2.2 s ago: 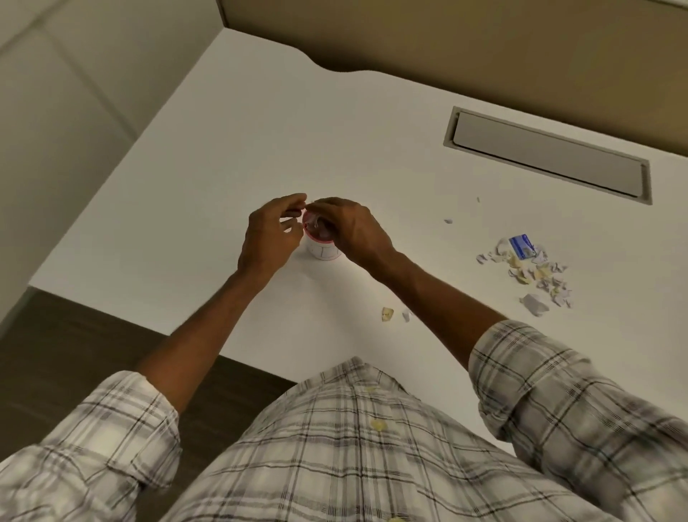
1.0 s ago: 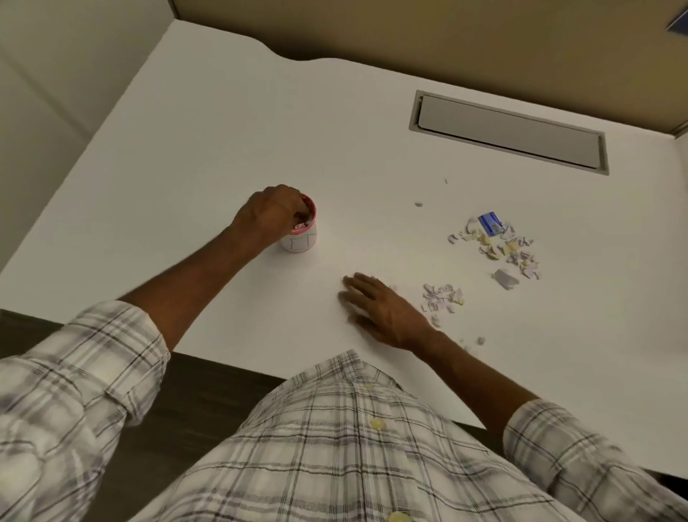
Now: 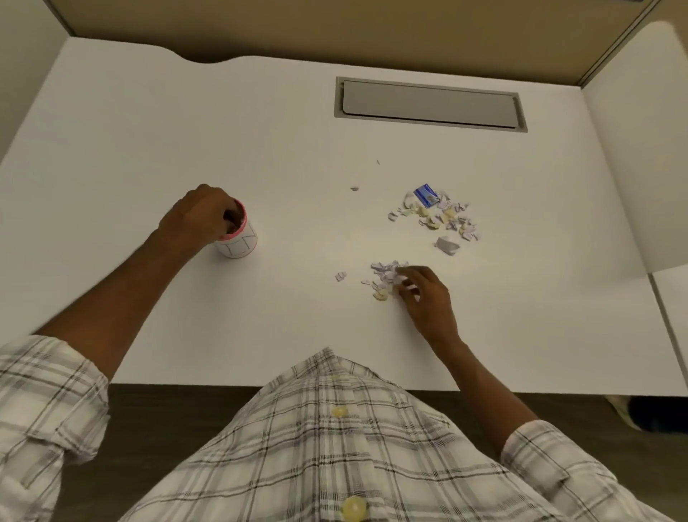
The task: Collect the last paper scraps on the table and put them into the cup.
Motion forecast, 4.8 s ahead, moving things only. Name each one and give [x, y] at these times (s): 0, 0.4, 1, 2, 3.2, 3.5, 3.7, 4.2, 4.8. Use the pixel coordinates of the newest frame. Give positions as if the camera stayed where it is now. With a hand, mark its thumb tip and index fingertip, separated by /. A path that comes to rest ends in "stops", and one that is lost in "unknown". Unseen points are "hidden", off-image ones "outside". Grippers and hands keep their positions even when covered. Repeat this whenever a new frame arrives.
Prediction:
small pile of torn paper scraps: [388, 277] [392, 284] hidden hidden [375, 268] [287, 230] [229, 211] [219, 211] hidden
left hand: [228, 225]/[230, 216] [277, 212]/[283, 204] [371, 304]/[381, 293] [365, 283]/[357, 285] [221, 221]/[221, 210] [204, 215]/[213, 206] [192, 213]/[200, 196] [192, 207]/[201, 200] [230, 217]/[233, 211]
right hand: [398, 287]/[397, 272] [402, 292]/[398, 282] [404, 301]/[403, 278] [420, 328]/[416, 297] [370, 264]/[369, 260] [278, 224]/[279, 223] [229, 207]/[230, 204] [230, 203]/[222, 190] [332, 230]/[330, 226]

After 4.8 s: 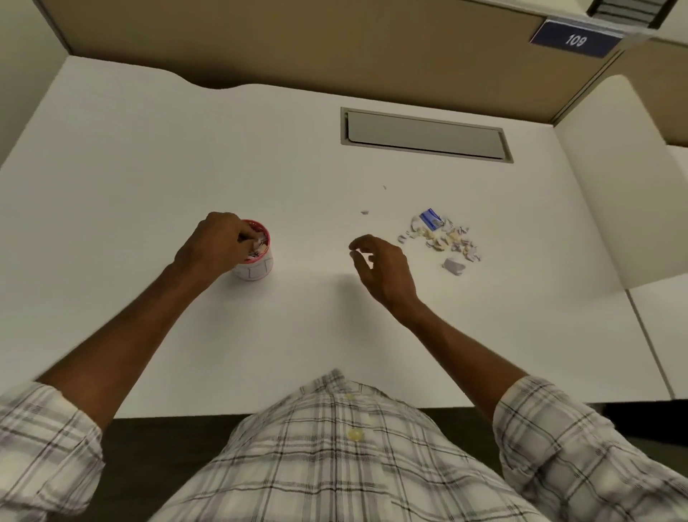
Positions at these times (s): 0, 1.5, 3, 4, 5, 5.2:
pile of paper scraps with blue wrapper: [441, 235] [460, 256] [446, 274] [432, 265] [260, 226] [241, 235]
left hand: [253, 240]/[254, 234] [451, 249]/[445, 226] [376, 285]/[382, 273] [304, 238]/[310, 231] [230, 240]/[231, 216] [219, 244]/[208, 209]
right hand: [356, 253]/[353, 249] [479, 268]/[478, 247] [466, 284]/[454, 268] [432, 271]/[428, 266] [271, 228]/[257, 219] [247, 231]/[236, 221]

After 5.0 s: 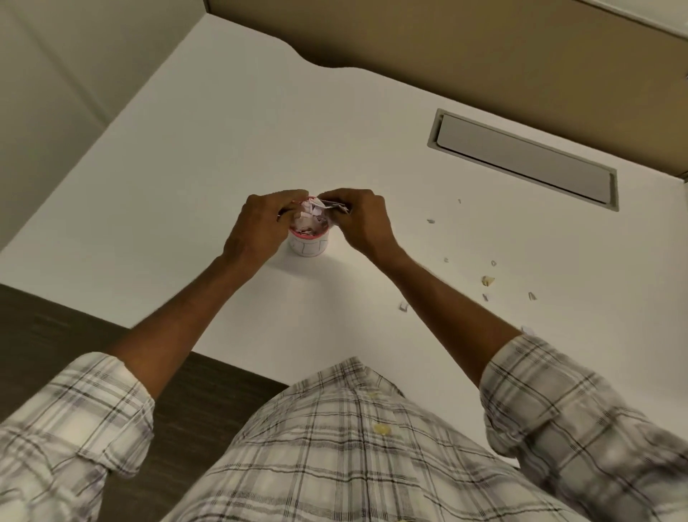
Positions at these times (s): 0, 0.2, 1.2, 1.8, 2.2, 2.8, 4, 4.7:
pile of paper scraps with blue wrapper: [326, 207] [306, 210] [318, 221] stops
left hand: [295, 212]/[303, 190] [284, 214]/[284, 178] [299, 223]/[316, 212] [311, 221]/[319, 211] [316, 225]/[311, 219] [371, 230]/[374, 224] [430, 318]/[432, 296] [441, 248]/[438, 225]
right hand: [336, 211]/[325, 199] [312, 208]/[305, 196] [394, 221]/[389, 214] [511, 320]/[533, 310] [449, 304]/[479, 281] [458, 311]/[460, 287] [466, 240]/[478, 214] [498, 289]/[496, 272]

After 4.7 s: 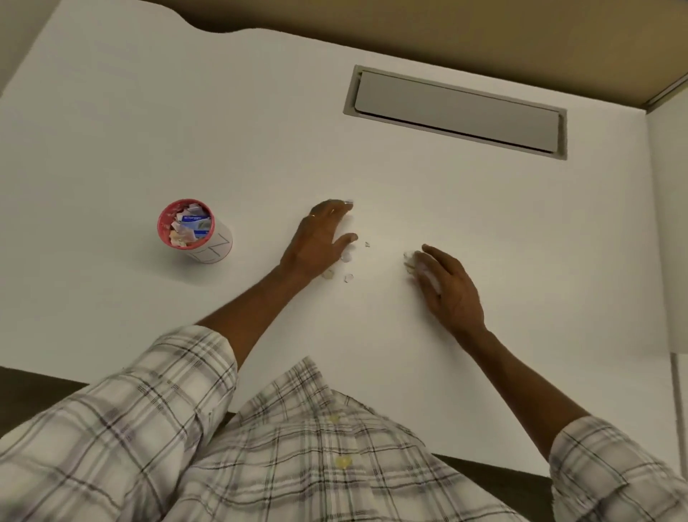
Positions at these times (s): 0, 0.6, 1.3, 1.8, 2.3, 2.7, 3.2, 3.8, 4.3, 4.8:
few yellow and white paper bits: [340, 271] hidden hidden hidden hidden hidden hidden [196, 208] [189, 222] [164, 223]
pinch of small paper bits: [410, 260] hidden hidden hidden [396, 302] [400, 308] [404, 300] [399, 283] [221, 217] [180, 210]
left hand: [353, 235]/[349, 208] [354, 293]/[361, 274] [350, 298]/[361, 275] [335, 292]/[341, 263] [303, 298]/[319, 283] [314, 282]/[322, 281] [313, 278]/[315, 277] [190, 211]/[194, 204] [184, 222]/[190, 211] [149, 211]/[152, 199]
right hand: [420, 272]/[419, 253] [391, 277]/[398, 251] [398, 320]/[398, 288] [394, 318]/[399, 289] [414, 338]/[395, 309] [421, 342]/[401, 314] [406, 308]/[406, 295] [408, 289]/[407, 299] [225, 215]/[227, 223] [194, 209]/[187, 197]

